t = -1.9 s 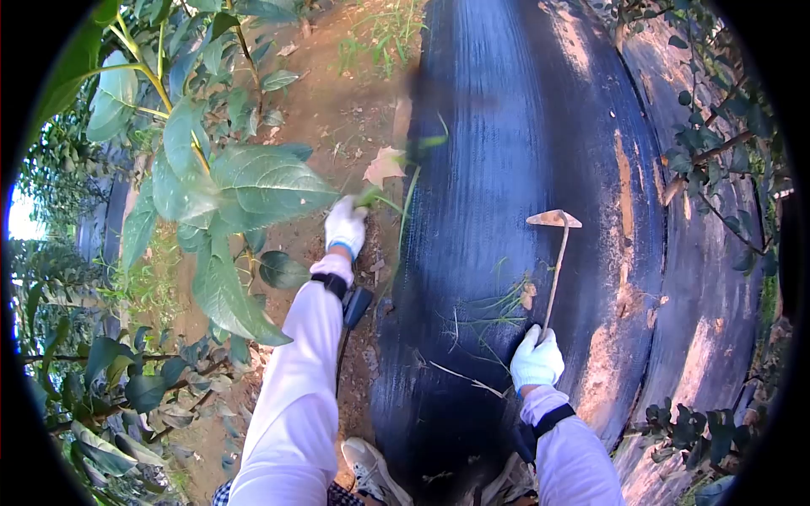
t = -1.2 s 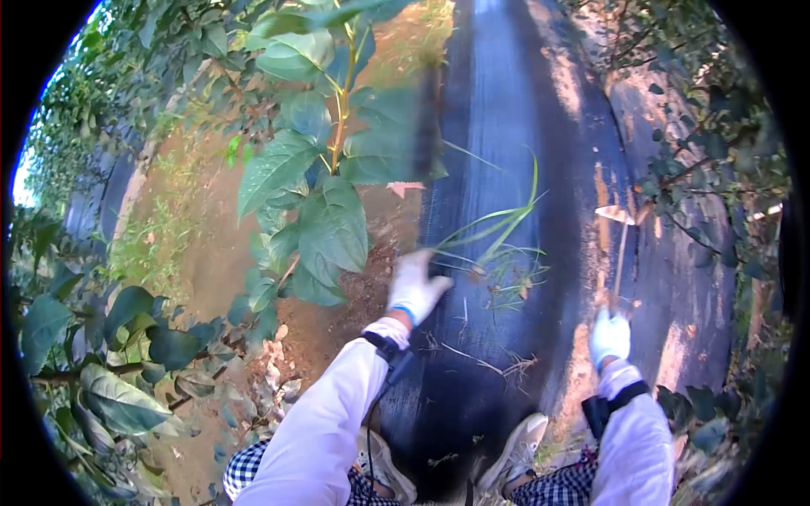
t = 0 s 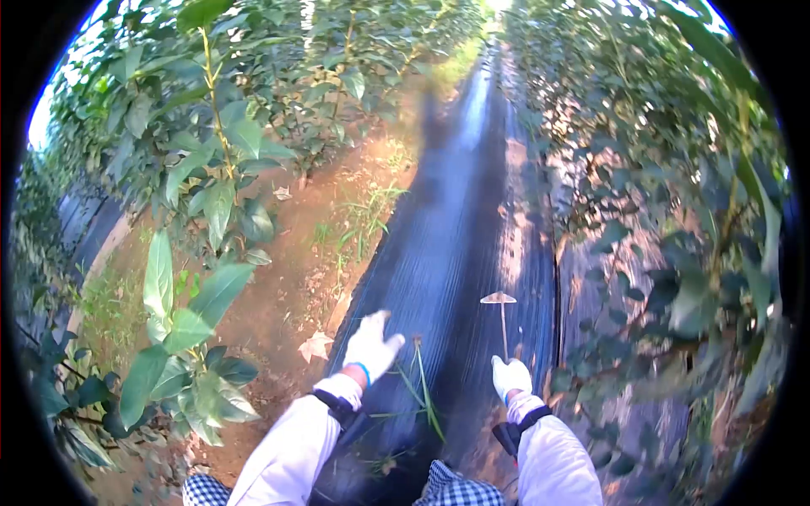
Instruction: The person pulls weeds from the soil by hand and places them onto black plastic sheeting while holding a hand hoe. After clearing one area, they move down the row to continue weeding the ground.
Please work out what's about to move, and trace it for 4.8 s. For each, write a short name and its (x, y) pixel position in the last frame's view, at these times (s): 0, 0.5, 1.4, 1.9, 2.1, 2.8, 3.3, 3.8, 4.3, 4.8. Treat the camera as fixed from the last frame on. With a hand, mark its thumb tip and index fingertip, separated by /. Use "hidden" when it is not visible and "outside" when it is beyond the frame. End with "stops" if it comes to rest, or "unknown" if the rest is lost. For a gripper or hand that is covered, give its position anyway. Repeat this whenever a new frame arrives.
hand hoe: (504, 329) (509, 246) (527, 276) (484, 261) (477, 253) (467, 261) (465, 256) (475, 247) (452, 261) (446, 264)
bunch of broadleaf weeds and grass: hidden hidden hidden hidden hidden hidden hidden (219, 368) (261, 324) (247, 329)
left hand: (400, 337)/(386, 314) (277, 194)/(262, 194) (270, 292)/(264, 296) (208, 304)/(204, 307) (207, 310)/(203, 312) (208, 331)/(206, 330) (236, 326)/(231, 326) (245, 360)/(243, 358) (286, 323)/(282, 319) (226, 334)/(222, 332)
right hand: (497, 357)/(508, 365) (503, 277)/(511, 290) (525, 302)/(535, 314) (481, 284)/(491, 299) (472, 273)/(484, 291) (443, 284)/(453, 298) (441, 285)/(449, 297) (463, 278)/(461, 293) (441, 293)/(441, 306) (432, 294)/(438, 308)

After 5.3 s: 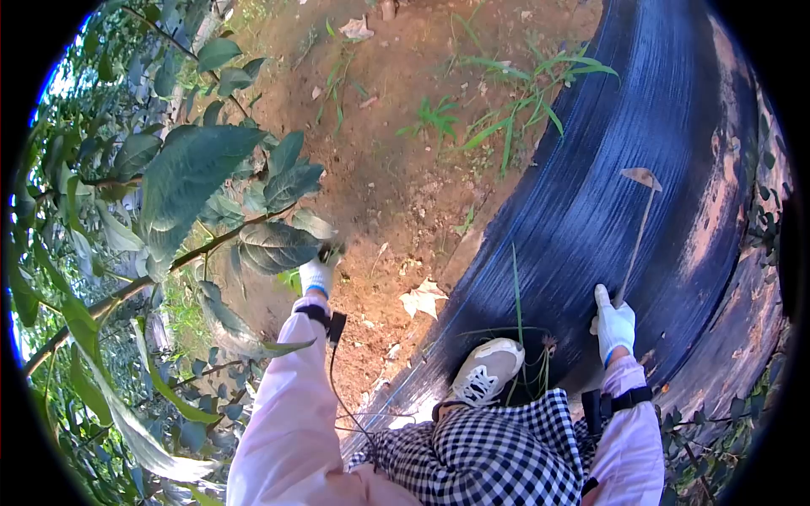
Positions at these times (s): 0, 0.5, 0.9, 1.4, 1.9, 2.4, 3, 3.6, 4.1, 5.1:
bunch of broadleaf weeds and grass: (316, 262) (338, 275) (367, 250) (391, 243) (372, 205) (369, 168) (415, 154) (451, 161) (489, 154) (456, 134)
left hand: (328, 254)/(320, 248) (376, 279)/(369, 273) (410, 259)/(409, 249) (446, 257)/(443, 242) (415, 194)/(405, 188) (424, 135)/(409, 121) (441, 151)/(439, 142) (491, 176)/(493, 157) (519, 173)/(519, 150) (487, 144)/(490, 133)

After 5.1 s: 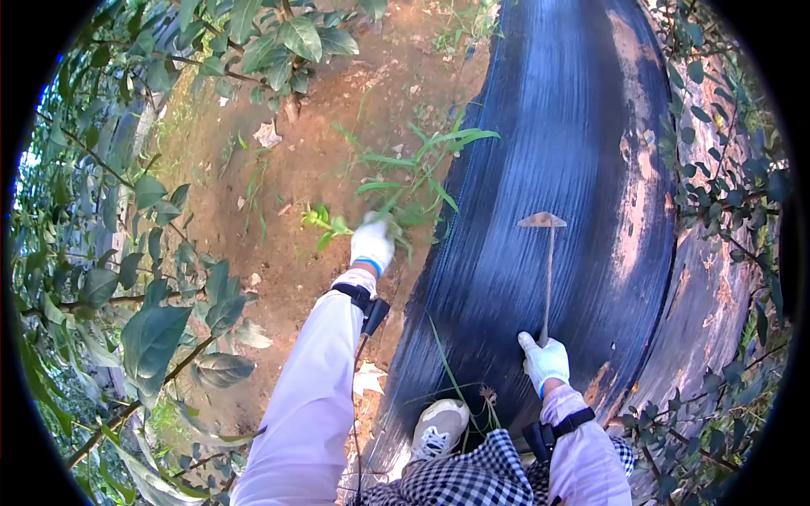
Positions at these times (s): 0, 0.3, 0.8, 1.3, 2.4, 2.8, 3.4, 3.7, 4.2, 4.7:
hand hoe: (549, 276) (550, 276) (548, 276) (556, 270) (681, 237) (613, 204) (585, 194) stops
bunch of broadleaf weeds and grass: (367, 224) (375, 202) (399, 211) (409, 214) (500, 282) stops
left hand: (392, 231)/(393, 220) (395, 205)/(393, 192) (420, 215)/(416, 202) (442, 226)/(438, 209) (333, 228)/(324, 227) (277, 173)/(266, 159) (251, 177)/(252, 180) (299, 204)/(284, 191) (297, 157)/(290, 151) (349, 120)/(347, 113)
right hand: (523, 335)/(530, 353) (524, 336)/(529, 354) (524, 336)/(530, 352) (542, 328)/(540, 345) (648, 298)/(638, 324) (601, 254)/(602, 279) (558, 234)/(554, 259) (557, 239)/(556, 265) (557, 238)/(556, 261) (555, 236)/(554, 258)

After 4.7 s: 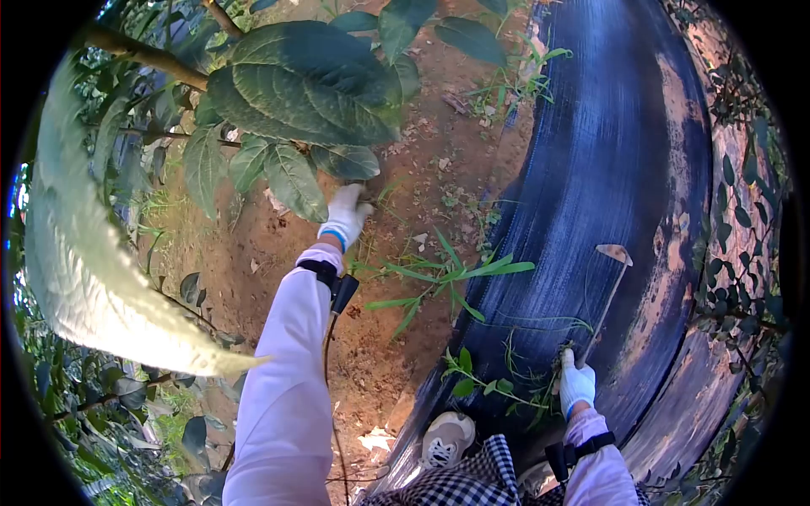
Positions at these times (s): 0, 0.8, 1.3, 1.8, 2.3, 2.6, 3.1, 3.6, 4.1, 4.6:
bunch of wide-bladed grass weeds: (447, 280) (447, 280) (447, 280) (452, 275) (475, 226) (344, 213) (382, 230) (477, 249) (359, 221) (461, 178)
left hand: (368, 202)/(366, 191) (330, 258)/(325, 247) (393, 268)/(391, 248) (427, 262)/(429, 249) (457, 257)/(459, 250) (345, 238)/(341, 233) (395, 276)/(390, 258) (430, 266)/(433, 245) (371, 252)/(362, 232) (452, 212)/(452, 196)

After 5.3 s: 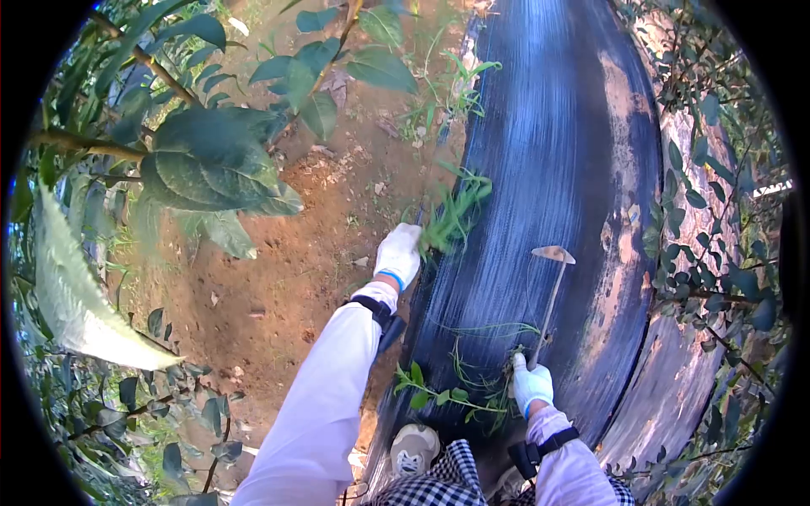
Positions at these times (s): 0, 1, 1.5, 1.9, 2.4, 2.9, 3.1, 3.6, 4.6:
bunch of wide-bladed grass weeds: (453, 215) (603, 254) stops
left hand: (417, 242)/(415, 229) (337, 212)/(333, 205) (371, 204)/(368, 194) (391, 215)/(388, 204) (371, 180)/(369, 170) (384, 163)/(380, 155) (395, 172)/(390, 160) (466, 178)/(464, 162) (399, 259)/(396, 247)

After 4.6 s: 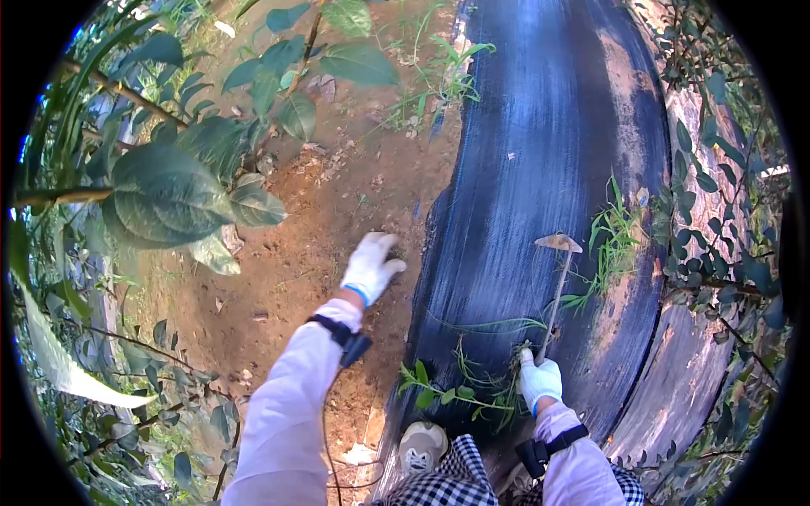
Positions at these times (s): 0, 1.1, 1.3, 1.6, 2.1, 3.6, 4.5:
hand hoe: (557, 297) (561, 296) (574, 287) (605, 270) (591, 209) (597, 73) (587, 96)
left hand: (397, 256)/(394, 244) (335, 262)/(330, 248) (362, 269)/(356, 257) (377, 313)/(379, 300) (395, 331)/(396, 321) (406, 175)/(385, 165) (404, 119)/(399, 119)
right hand: (526, 351)/(529, 371) (533, 349)/(529, 367) (542, 341)/(540, 363) (575, 336)/(573, 363) (573, 286)/(578, 313) (602, 112)/(602, 132) (570, 127)/(580, 145)

